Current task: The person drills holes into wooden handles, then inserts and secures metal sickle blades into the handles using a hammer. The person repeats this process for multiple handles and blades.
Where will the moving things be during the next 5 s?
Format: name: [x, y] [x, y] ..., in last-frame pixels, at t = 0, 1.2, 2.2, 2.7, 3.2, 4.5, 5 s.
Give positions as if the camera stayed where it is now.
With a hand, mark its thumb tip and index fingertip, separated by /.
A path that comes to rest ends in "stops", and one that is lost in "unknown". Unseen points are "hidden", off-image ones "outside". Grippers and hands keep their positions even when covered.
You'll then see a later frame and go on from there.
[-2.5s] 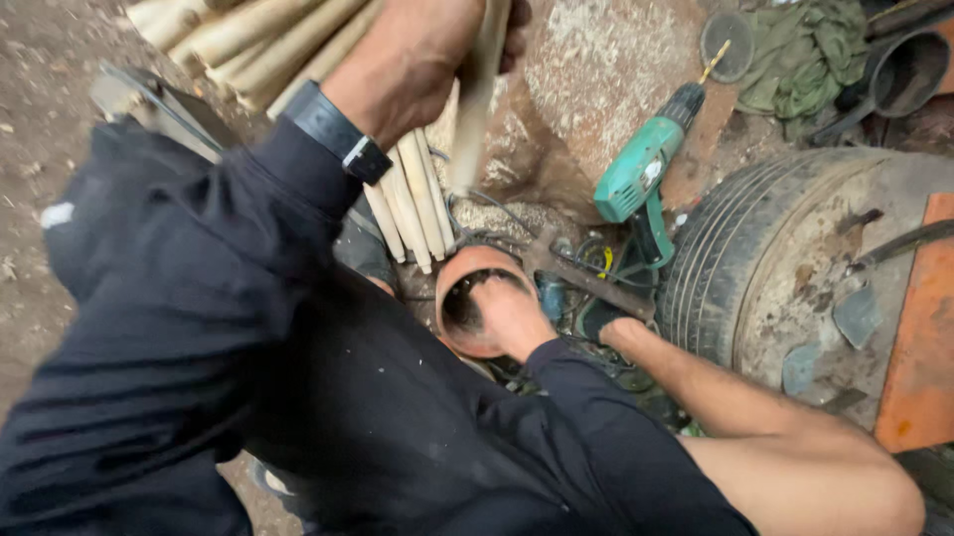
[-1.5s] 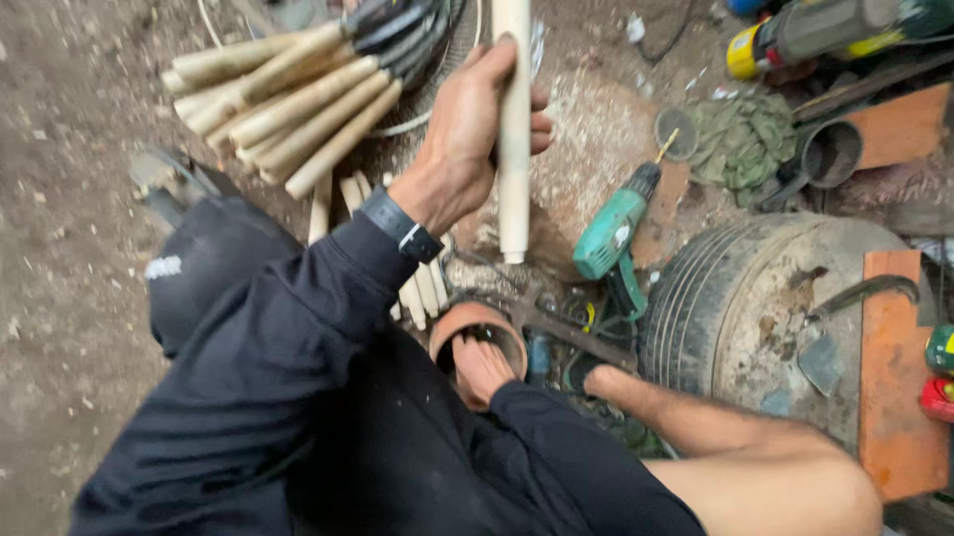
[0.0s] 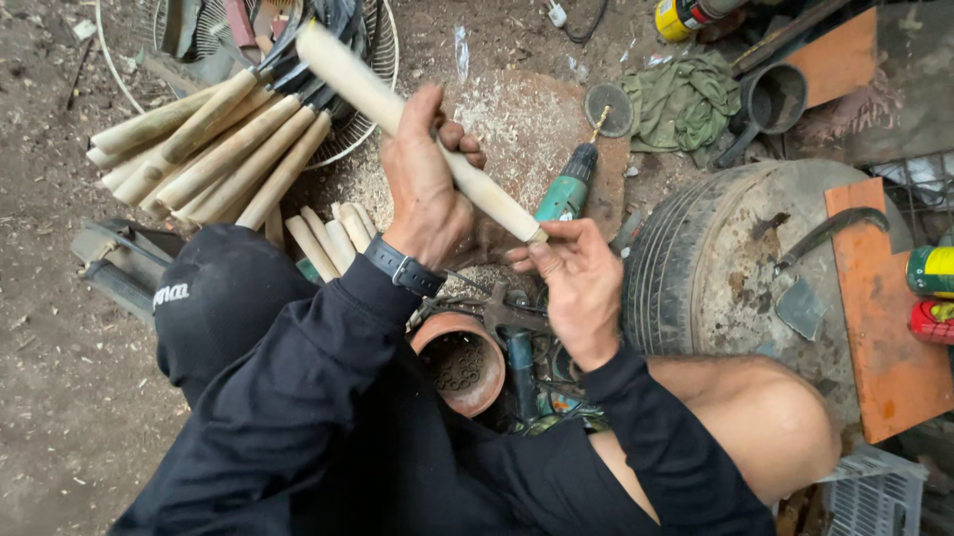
pale wooden handle: [417, 131] [425, 126] [545, 177] [468, 113] [453, 174] [527, 160] [524, 164]
small metal ferrule ring: [538, 238] [529, 234] [618, 198] [475, 76] [440, 68] [536, 154] [535, 158]
claw hammer: [519, 319] [519, 319] [519, 319] [519, 319] [552, 326] [617, 168] [693, 160]
left hand: [432, 87]/[437, 115] [428, 87]/[415, 89] [508, 195]/[538, 146] [505, 132]/[497, 104] [498, 106]/[487, 118] [554, 166]/[542, 170] [556, 165]/[536, 169]
right hand: [534, 241]/[540, 230] [516, 258]/[538, 217] [597, 191]/[611, 185] [501, 333]/[498, 311] [530, 321]/[527, 306] [591, 199]/[638, 150] [624, 178]/[681, 141]

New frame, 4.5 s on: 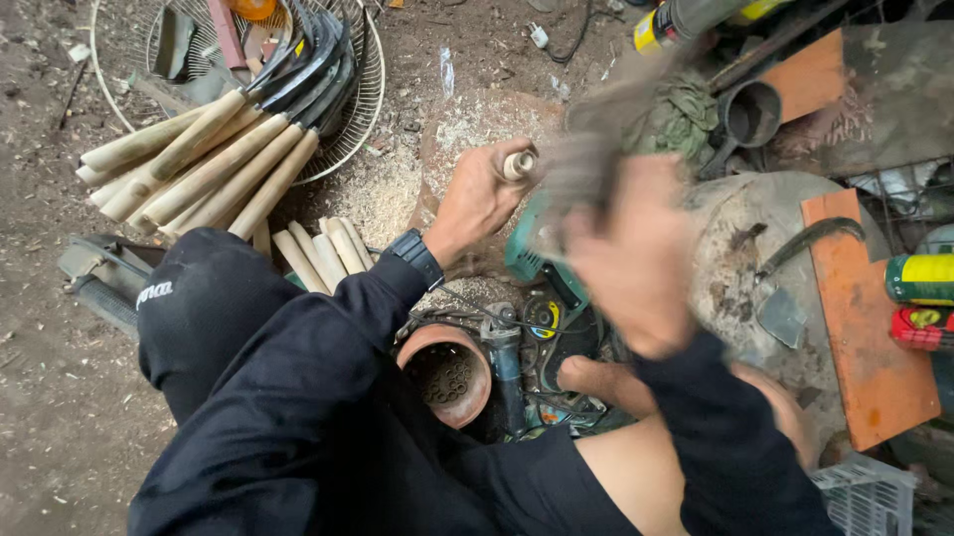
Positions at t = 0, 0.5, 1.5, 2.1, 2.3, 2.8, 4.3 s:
pale wooden handle: [514, 168] [512, 173] [492, 208] [497, 201] [513, 167] hidden hidden
small metal ferrule ring: [523, 162] [522, 167] [502, 116] [511, 129] [521, 162] hidden hidden
claw hammer: [593, 164] [657, 154] [622, 193] [597, 193] [595, 189] [531, 186] [533, 200]
left hand: [541, 174]/[530, 178] [543, 173]/[524, 177] [544, 147]/[534, 149] [549, 150]/[544, 162] [557, 173]/[529, 192] [528, 181]/[522, 173] [539, 180]/[536, 161]
right hand: [576, 201]/[616, 152] [605, 178]/[655, 142] [586, 193]/[613, 174] [578, 191]/[606, 170] [588, 185]/[625, 169] [547, 204]/[566, 179] [548, 210]/[569, 171]

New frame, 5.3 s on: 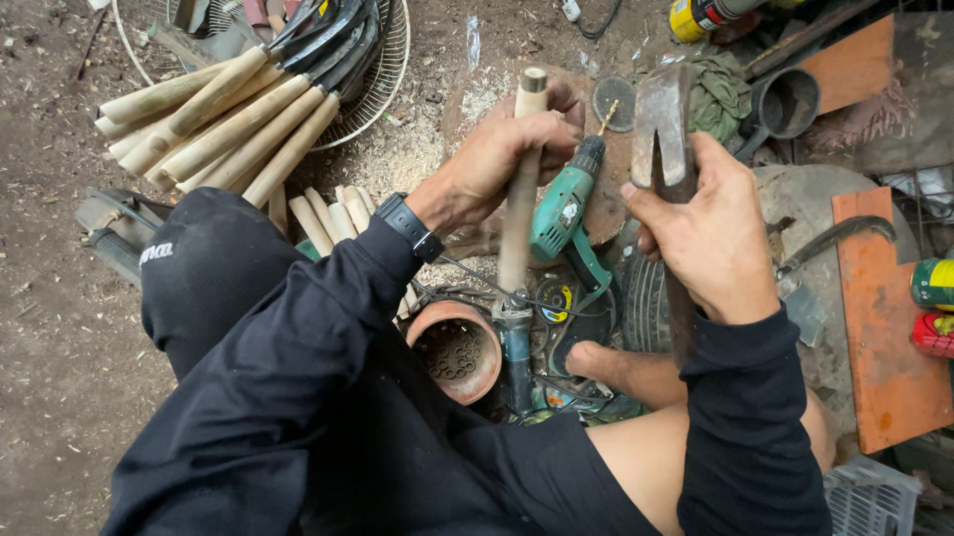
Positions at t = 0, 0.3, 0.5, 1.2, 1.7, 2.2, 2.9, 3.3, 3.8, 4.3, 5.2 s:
pale wooden handle: [522, 186] [515, 193] [516, 189] [558, 87] [481, 24] outside outside [371, 21] [378, 30] [378, 21] [393, 44]
small metal ferrule ring: [534, 80] [544, 81] [535, 78] [496, 117] [472, 143] [407, 48] [385, 27] [379, 49] [388, 57] [395, 56] [403, 74]
claw hammer: [669, 176] [669, 181] [661, 198] [465, 363] [470, 355] stops
green electric drill: [563, 207] [563, 207] [563, 207] [563, 207] [592, 209] hidden hidden [568, 193] [556, 211] hidden [622, 186]
left hand: [575, 132]/[575, 119] [580, 131]/[575, 121] [576, 123]/[570, 128] [518, 76]/[563, 65] [490, 7]/[489, 7] outside outside outside outside outside outside
right hand: [625, 190]/[648, 170] [623, 199]/[643, 179] [613, 216]/[629, 188] [488, 337]/[497, 333] [557, 252]/[588, 216] [553, 266]/[572, 207] [527, 317]/[551, 238] [520, 324]/[540, 244] [514, 322]/[531, 238] [524, 321]/[539, 239] [541, 339]/[554, 250]

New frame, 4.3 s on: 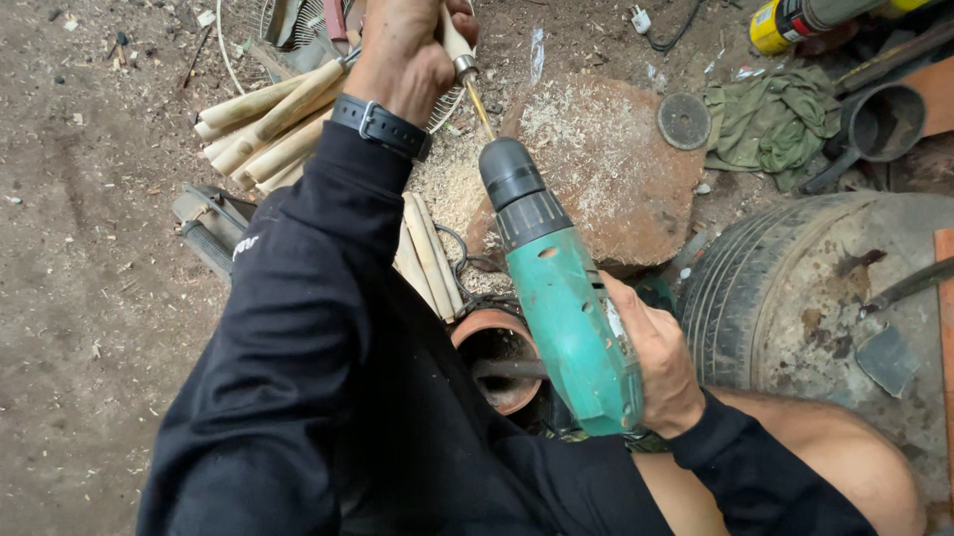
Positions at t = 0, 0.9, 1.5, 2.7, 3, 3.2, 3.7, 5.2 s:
pale wooden handle: [452, 33] [464, 55] [469, 50] [473, 51] [470, 64] [470, 60] [416, 13] hidden
small metal ferrule ring: [465, 67] [471, 85] [476, 75] [482, 71] [474, 93] [478, 87] [437, 31] hidden
green electric drill: [566, 305] [603, 305] [639, 298] [630, 300] [644, 301] [653, 298] [674, 313] [608, 308]
left hand: outside outside outside/[456, 9] outside/[459, 8] outside/[473, 9] outside/[470, 2] outside unknown
right hand: [572, 345]/[594, 264] [588, 367]/[609, 276] [593, 352]/[618, 282] [591, 356]/[609, 294] [594, 359]/[608, 316] [588, 358]/[594, 334] [606, 372]/[606, 338] [577, 366]/[570, 339]

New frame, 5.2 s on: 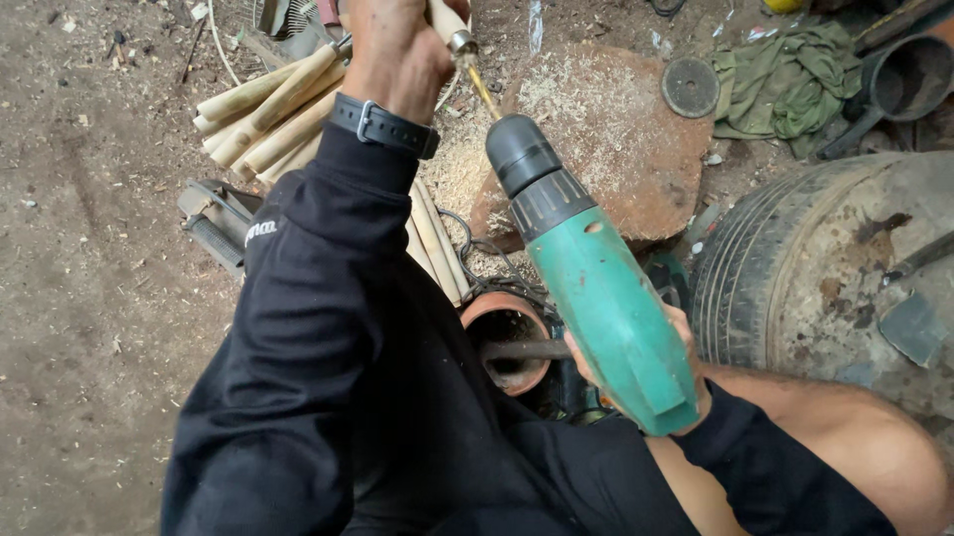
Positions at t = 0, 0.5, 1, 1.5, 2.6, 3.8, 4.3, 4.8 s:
pale wooden handle: hidden hidden hidden [488, 35] [589, 64] [612, 113] [462, 190] [488, 247]
small metal ferrule ring: hidden hidden hidden [492, 73] hidden [577, 234] [487, 268] [524, 283]
green electric drill: [602, 295] [628, 282] [593, 314] [510, 369] [524, 356] [516, 356] stops
curved metal sickle blade: [924, 253] [924, 253] [924, 253] [924, 253] [924, 253] outside outside outside
right hand: [581, 352]/[571, 325] [587, 342]/[594, 308] [596, 367]/[596, 305] [558, 384]/[528, 343] [558, 381]/[545, 351] [900, 245]/[938, 252] [893, 254]/[901, 265] outside

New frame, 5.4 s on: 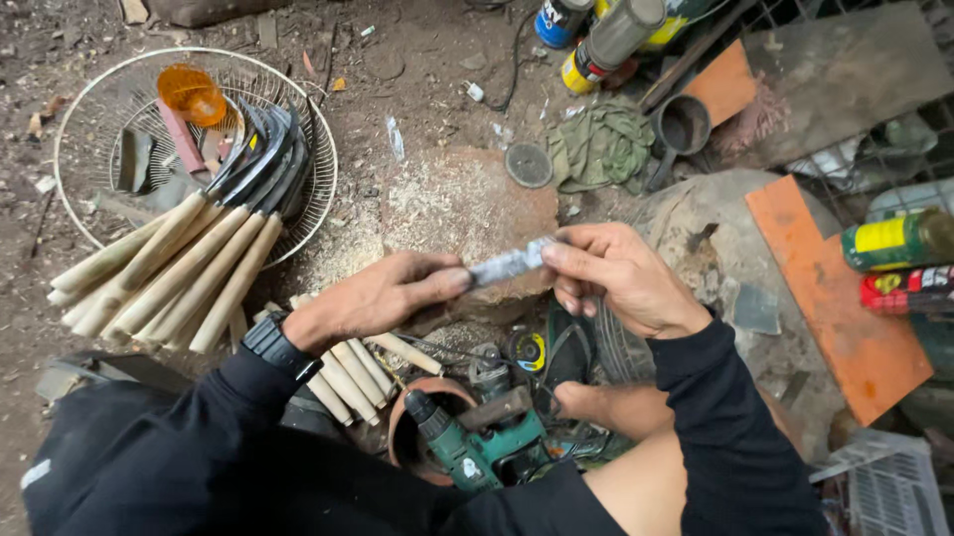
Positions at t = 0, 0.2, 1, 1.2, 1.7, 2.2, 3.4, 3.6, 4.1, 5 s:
curved metal sickle blade: [504, 266] [495, 251] [505, 255] [499, 251] [508, 261] [500, 267] [515, 257] [516, 250] [504, 246] [493, 239]
thin clear plastic strip: [522, 259] [515, 242] [525, 246] [545, 239] [553, 242] [561, 239] [565, 233] [574, 226] [576, 219] [575, 234]
left hand: [467, 281]/[459, 308] [453, 272]/[443, 302] [458, 277]/[445, 310] [455, 274]/[449, 303] [458, 278]/[450, 308] [459, 285]/[445, 307] [462, 284]/[455, 310] [462, 281]/[455, 306] [460, 278]/[452, 308] [455, 271]/[454, 287]
right hand: [557, 253]/[552, 276] [559, 240]/[552, 261] [562, 250]/[556, 244] [576, 236]/[567, 234] [579, 232]/[573, 234] [579, 229]/[575, 229] [595, 223]/[585, 222] [604, 221]/[591, 220] [648, 201]/[638, 197] [716, 189]/[703, 189]

